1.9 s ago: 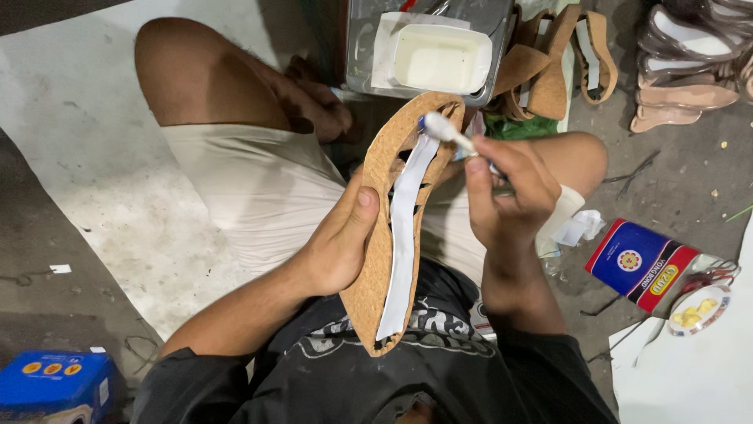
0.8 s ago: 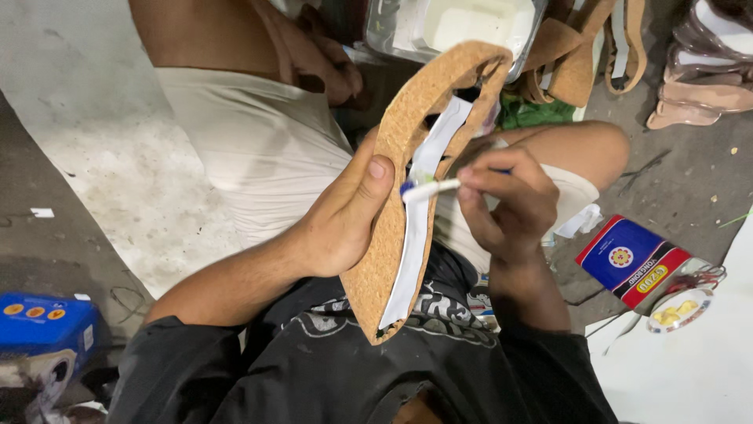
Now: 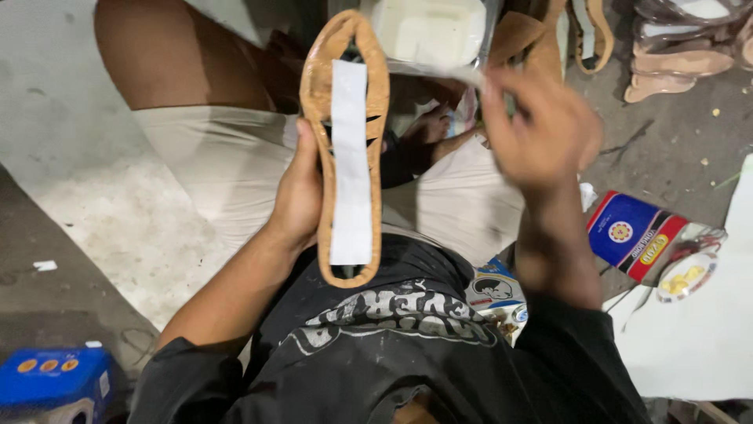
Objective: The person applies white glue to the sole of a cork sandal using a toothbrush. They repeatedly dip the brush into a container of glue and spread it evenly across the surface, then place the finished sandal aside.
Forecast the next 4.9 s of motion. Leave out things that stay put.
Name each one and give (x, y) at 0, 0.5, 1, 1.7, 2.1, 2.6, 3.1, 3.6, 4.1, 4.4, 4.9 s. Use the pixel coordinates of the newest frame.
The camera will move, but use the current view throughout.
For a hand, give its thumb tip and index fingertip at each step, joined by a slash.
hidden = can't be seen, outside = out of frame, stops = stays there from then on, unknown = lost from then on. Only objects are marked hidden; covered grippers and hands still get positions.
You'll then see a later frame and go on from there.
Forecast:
cork wedge sandal sole with white strip: (347, 151) (339, 137) (371, 142) (383, 149) (371, 143) (368, 142) (326, 105) (342, 82) (375, 113) (383, 117) (396, 125)
white and blue toothbrush: (476, 78) (477, 61) (438, 175) (429, 171) (430, 205) (419, 184) (459, 89) (502, 103) (429, 182) (437, 203) (434, 200)
left hand: (300, 124)/(369, 128) (302, 138)/(337, 114) (336, 157)/(356, 114) (349, 166)/(362, 114) (339, 161)/(348, 103) (332, 157)/(349, 109) (296, 120)/(331, 110) (306, 121)/(329, 85) (347, 144)/(358, 95) (353, 144)/(363, 98) (359, 146)/(390, 113)
right hand: (485, 93)/(486, 85) (496, 86)/(493, 75) (445, 179)/(446, 165) (438, 178)/(441, 165) (432, 206)/(436, 201) (429, 174)/(435, 178) (471, 110)/(473, 96) (502, 103)/(511, 94) (440, 187)/(440, 173) (438, 199)/(442, 193) (441, 196)/(442, 187)

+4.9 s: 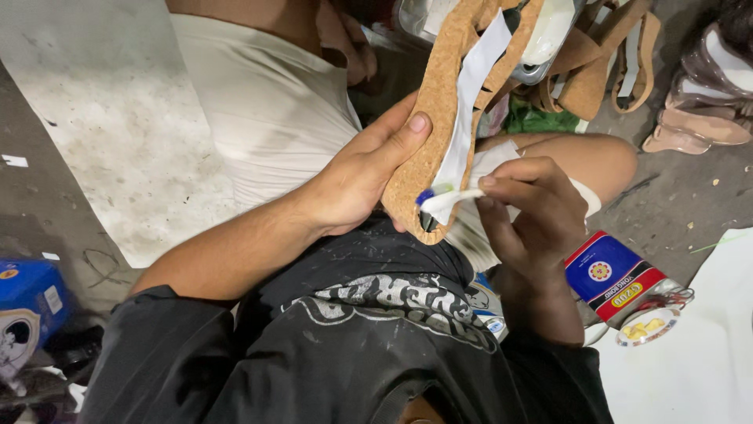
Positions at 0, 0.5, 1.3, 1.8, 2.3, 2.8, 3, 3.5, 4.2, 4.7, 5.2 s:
cork wedge sandal sole with white strip: (459, 106) (392, 86) (371, 40) (441, 132) (434, 149) (437, 162) (440, 165) (424, 151) (391, 117) (435, 144) (442, 143)
white and blue toothbrush: (476, 193) (590, 88) (574, 92) (514, 134) (537, 115) (519, 120) (526, 135) (532, 79) (559, 25) (513, 139) (501, 138)
left hand: (421, 119)/(449, 93) (395, 140)/(381, 38) outside (395, 157)/(410, 46) (402, 150)/(416, 64) (399, 124)/(427, 70) (403, 121)/(433, 70) (372, 91)/(429, 45) (359, 90)/(407, 91) (403, 118)/(412, 54) (409, 127)/(406, 48)
right hand: (484, 190)/(491, 181) (589, 101)/(591, 85) (578, 102)/(587, 86) (514, 145)/(529, 121) (530, 130)/(552, 115) (522, 135)/(543, 118) (533, 132)/(553, 117) (537, 116)/(546, 98) (560, 29)/(560, 16) (516, 146)/(524, 132) (502, 145)/(512, 132)

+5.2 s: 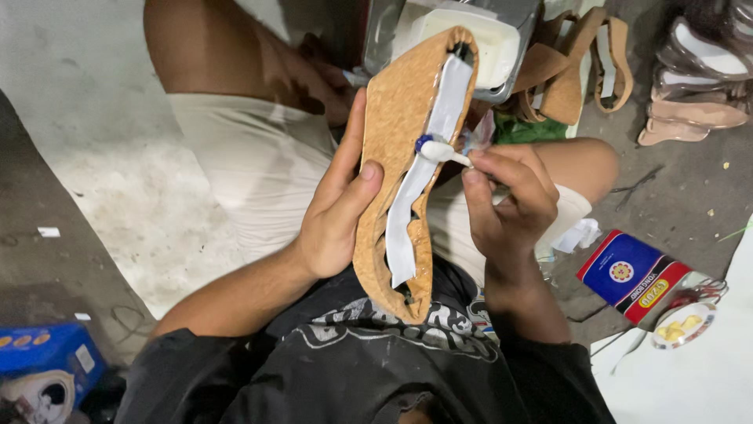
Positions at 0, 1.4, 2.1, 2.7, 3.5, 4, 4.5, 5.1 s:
cork wedge sandal sole with white strip: (409, 174) (374, 109) (418, 113) (431, 124) (430, 126) (455, 177) (467, 140) (422, 120)
white and blue toothbrush: (468, 161) (516, 61) (438, 194) (434, 186) (443, 221) (640, 196) (657, 188) (516, 194)
left hand: (374, 165)/(366, 95) (310, 122)/(376, 118) (346, 136)/(370, 81) (354, 146)/(386, 99) (358, 139)/(394, 98) (367, 138)/(433, 177) (272, 118)/(392, 87) (346, 225)/(333, 132)
right hand: (471, 167)/(476, 155) (519, 59)/(517, 43) (448, 196)/(450, 183) (438, 192)/(444, 184) (445, 221)/(445, 213) (590, 204)/(607, 136) (546, 185)/(560, 154) (513, 204)/(527, 199)

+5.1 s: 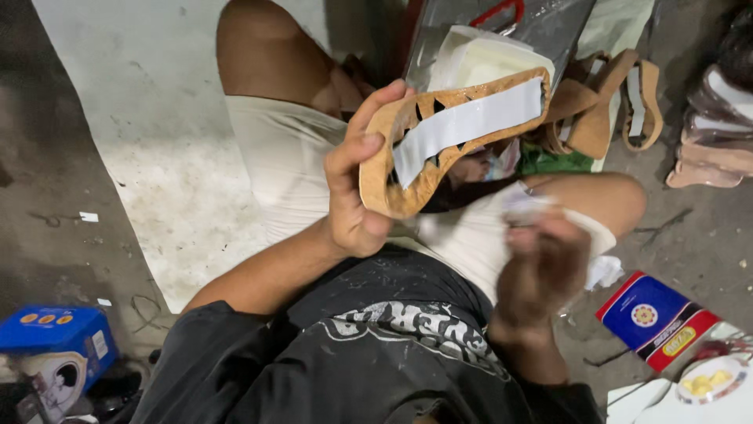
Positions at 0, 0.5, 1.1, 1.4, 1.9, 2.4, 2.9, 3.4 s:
cork wedge sandal sole with white strip: (456, 132) (446, 143) (446, 145) (409, 148) (451, 235) (441, 231) (436, 212) (426, 94)
white and blue toothbrush: (535, 212) (450, 218) (450, 211) (572, 215) (508, 167) (490, 187) (497, 157) (570, 239)
left hand: (376, 222)/(375, 136) (380, 240)/(379, 155) (378, 235)/(379, 149) (308, 91)/(389, 55) (377, 118)/(484, 116) (366, 121)/(477, 116) (350, 86)/(459, 99) (243, 14)/outside
right hand: (532, 221)/(546, 217) (452, 221)/(458, 213) (457, 219)/(463, 209) (565, 231)/(585, 225) (516, 174)/(527, 172) (504, 186)/(508, 184) (535, 176)/(531, 166) (476, 218)/(543, 152)

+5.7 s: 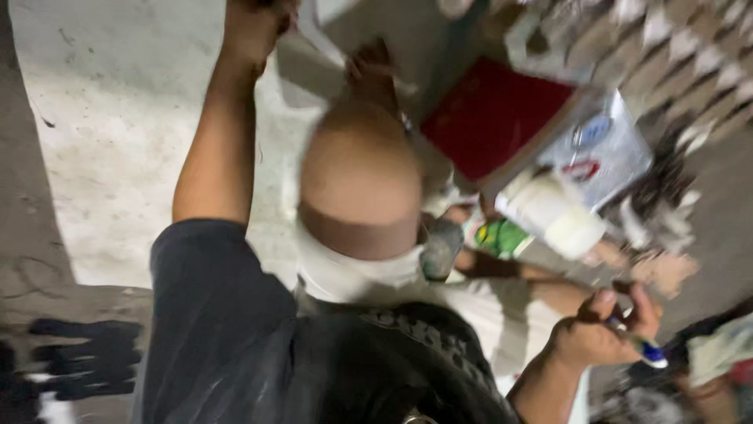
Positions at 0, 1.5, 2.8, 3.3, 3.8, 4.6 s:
cork wedge sandal sole with white strip: (312, 33) hidden (370, 55) stops
white and blue toothbrush: (629, 336) hidden (631, 371) (620, 245) (602, 236) (581, 292)
second cork wedge sandal sole with white strip: hidden (544, 215) (622, 261) (455, 252) (460, 251) (513, 328)
left hand: (318, 12)/(314, 11) (495, 227)/(532, 185) (645, 349)/(642, 243) (458, 213)/(479, 224) (456, 212)/(476, 232) (525, 304)/(524, 262)
right hand: (606, 284)/(633, 283) (572, 236)/(571, 248) (580, 337)/(612, 354) (607, 244)/(618, 236) (603, 252)/(608, 242) (578, 293)/(592, 290)

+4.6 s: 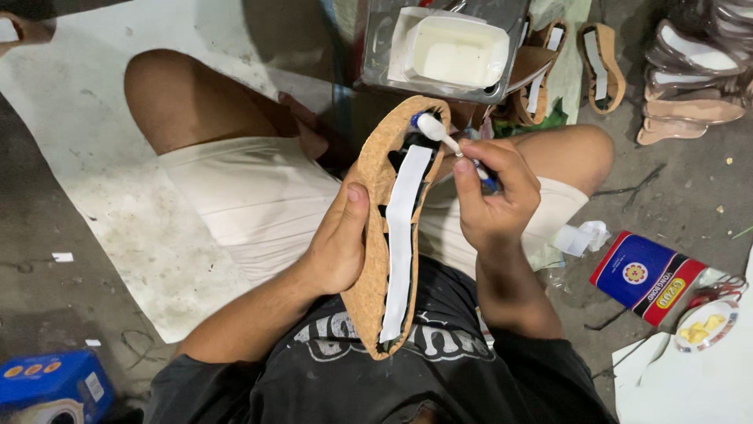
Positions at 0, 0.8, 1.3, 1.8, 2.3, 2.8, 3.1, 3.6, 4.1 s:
white and blue toothbrush: (456, 148) (454, 155) (433, 187) (423, 212) (460, 130) (483, 51) (508, 110) (440, 170) (443, 190)
second cork wedge sandal sole with white strip: (395, 226) (393, 232) (388, 228) (375, 218) (389, 229) (350, 169) (351, 173) (396, 202) (394, 196)
left hand: (355, 186)/(388, 152) (356, 193)/(388, 154) (349, 189)/(383, 147) (325, 180)/(370, 148) (340, 186)/(380, 155) (317, 158)/(371, 167) (315, 164)/(349, 146) (364, 200)/(381, 156) (363, 201)/(374, 151)
right hand: (458, 152)/(465, 138) (453, 161)/(457, 154) (449, 182)/(450, 179) (442, 193)/(437, 185) (471, 147)/(476, 131) (480, 49)/(479, 36) (518, 112)/(519, 103) (448, 179)/(450, 167) (450, 189)/(453, 181)

